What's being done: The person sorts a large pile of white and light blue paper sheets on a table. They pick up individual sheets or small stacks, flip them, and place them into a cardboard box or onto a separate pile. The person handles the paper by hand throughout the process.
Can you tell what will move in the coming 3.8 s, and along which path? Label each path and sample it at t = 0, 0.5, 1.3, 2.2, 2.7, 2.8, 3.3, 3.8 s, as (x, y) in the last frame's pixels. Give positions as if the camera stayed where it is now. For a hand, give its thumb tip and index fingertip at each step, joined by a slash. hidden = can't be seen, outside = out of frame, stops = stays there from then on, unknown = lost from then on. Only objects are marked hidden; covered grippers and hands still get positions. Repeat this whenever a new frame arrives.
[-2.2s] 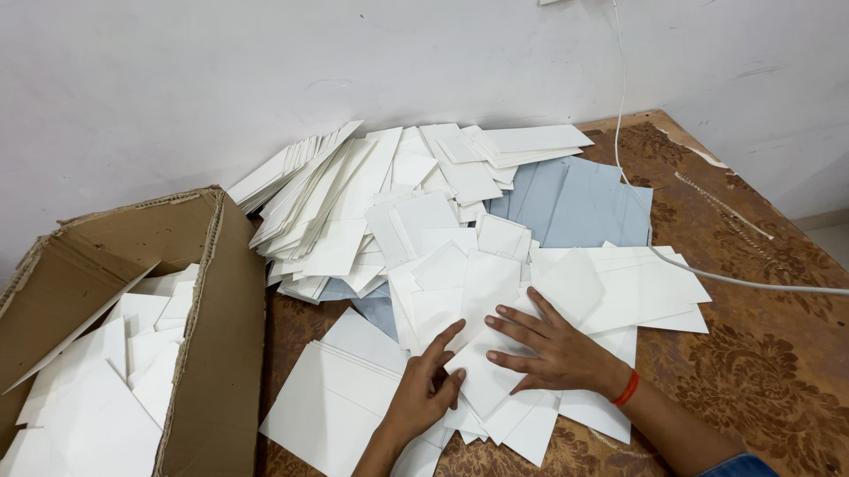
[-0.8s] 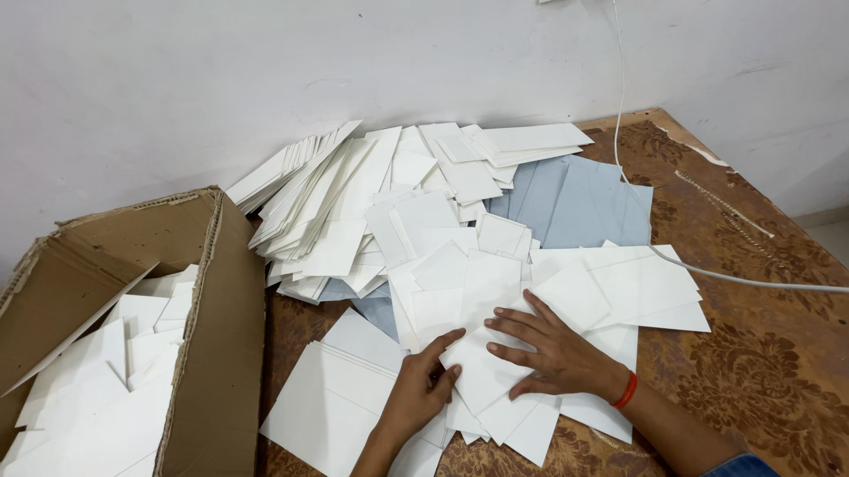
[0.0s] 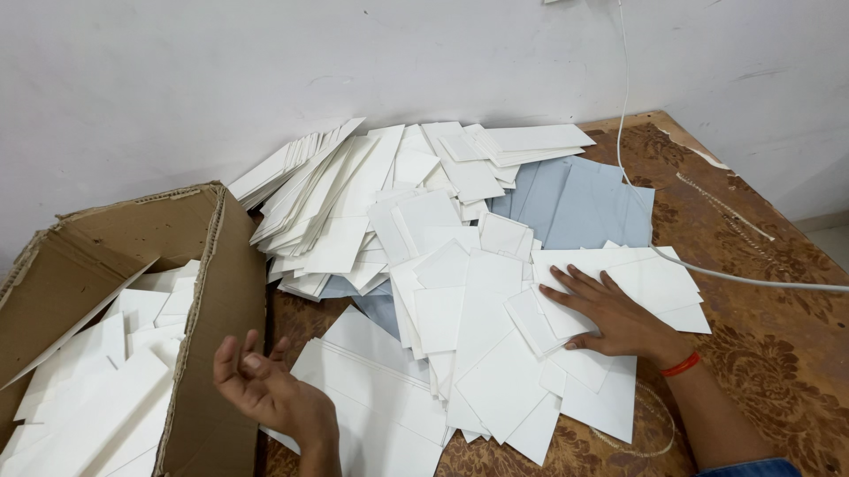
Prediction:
white paper envelope: (600, 303) (604, 303) (426, 260) (108, 421) hidden hidden hidden hidden
white paper envelope: hidden hidden (621, 303) (618, 316) (547, 353) (543, 357) (450, 320) (146, 356)
left hand: (249, 354)/(232, 342) (450, 350)/(445, 330) (376, 331)/(386, 318) (325, 333)/(287, 309) (459, 356)/(467, 341) (462, 360)/(468, 346) (373, 328)/(382, 307) (256, 355)/(226, 337)
right hand: (566, 354)/(541, 288) (546, 347)/(530, 299) (525, 339)/(517, 282) (556, 319)/(546, 297) (507, 394)/(499, 375) (505, 398)/(497, 383) (507, 351)/(492, 307) (511, 357)/(503, 313)

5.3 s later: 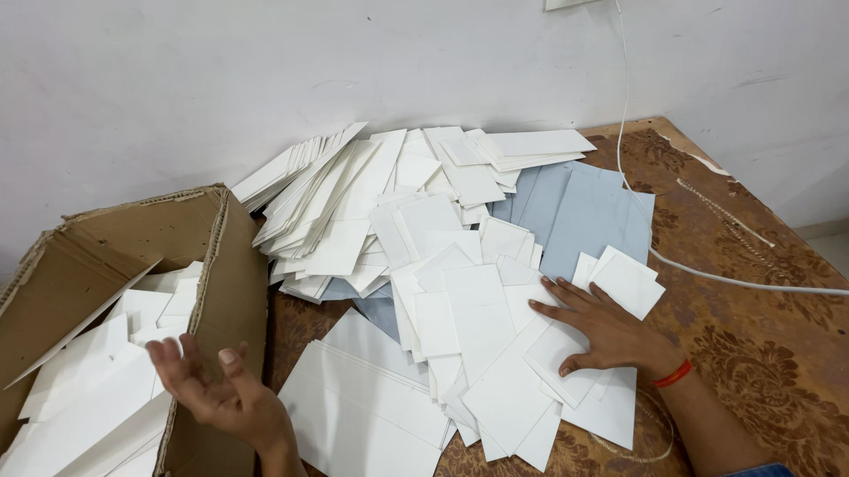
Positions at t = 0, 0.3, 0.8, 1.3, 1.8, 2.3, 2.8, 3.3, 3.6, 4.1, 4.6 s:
white paper envelope: (593, 327) (592, 329) (592, 329) (572, 326) (530, 343) (548, 349) (483, 315) (158, 274) (88, 422) (88, 422) hidden
white paper envelope: hidden hidden hidden hidden hidden hidden (597, 337) (596, 337) (580, 325) (583, 342) (576, 347)
left hand: (220, 350)/(165, 338) (237, 341)/(181, 335) (260, 334)/(183, 335) (338, 311)/(301, 292) (503, 397)/(472, 335) (510, 417)/(475, 349) (431, 336)/(431, 318) (207, 365)/(188, 382) (225, 351)/(157, 367) (196, 368)/(129, 396) (385, 326)/(381, 309)
right hand: (560, 381)/(531, 303) (559, 380)/(530, 303) (558, 383)/(528, 304) (529, 369)/(514, 302) (518, 426)/(484, 326) (534, 412)/(494, 328) (522, 374)/(504, 313) (596, 420)/(522, 325) (536, 377)/(516, 313) (581, 411)/(524, 324) (555, 395)/(510, 330)

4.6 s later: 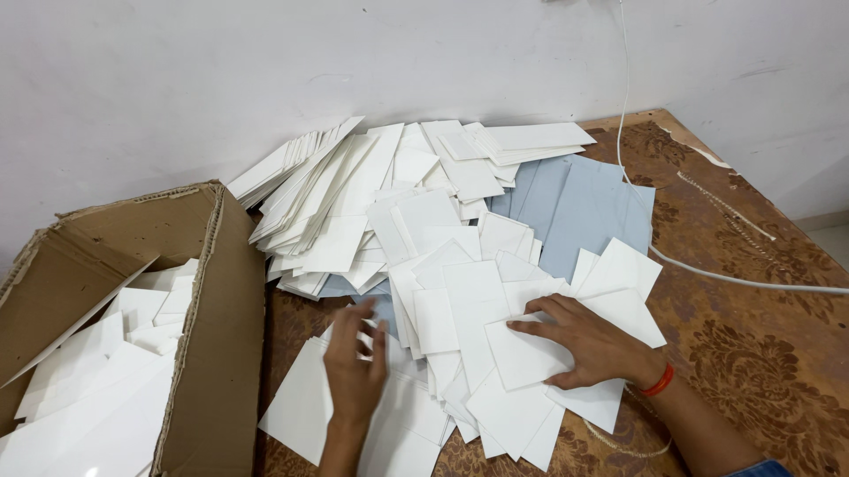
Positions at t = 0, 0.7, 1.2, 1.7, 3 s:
white paper envelope: (574, 339) (515, 322) (115, 316) (95, 415) (95, 415)
white paper envelope: (600, 307) (600, 307) (597, 311) (582, 323) (576, 341)
left hand: (383, 320)/(379, 303) (443, 350)/(463, 331) (245, 367)/(209, 345) (374, 329)/(363, 301) (505, 399)/(480, 333)
right hand: (553, 387)/(509, 323) (529, 377)/(501, 314) (559, 420)/(501, 334) (501, 390)/(476, 329) (510, 394)/(491, 320)

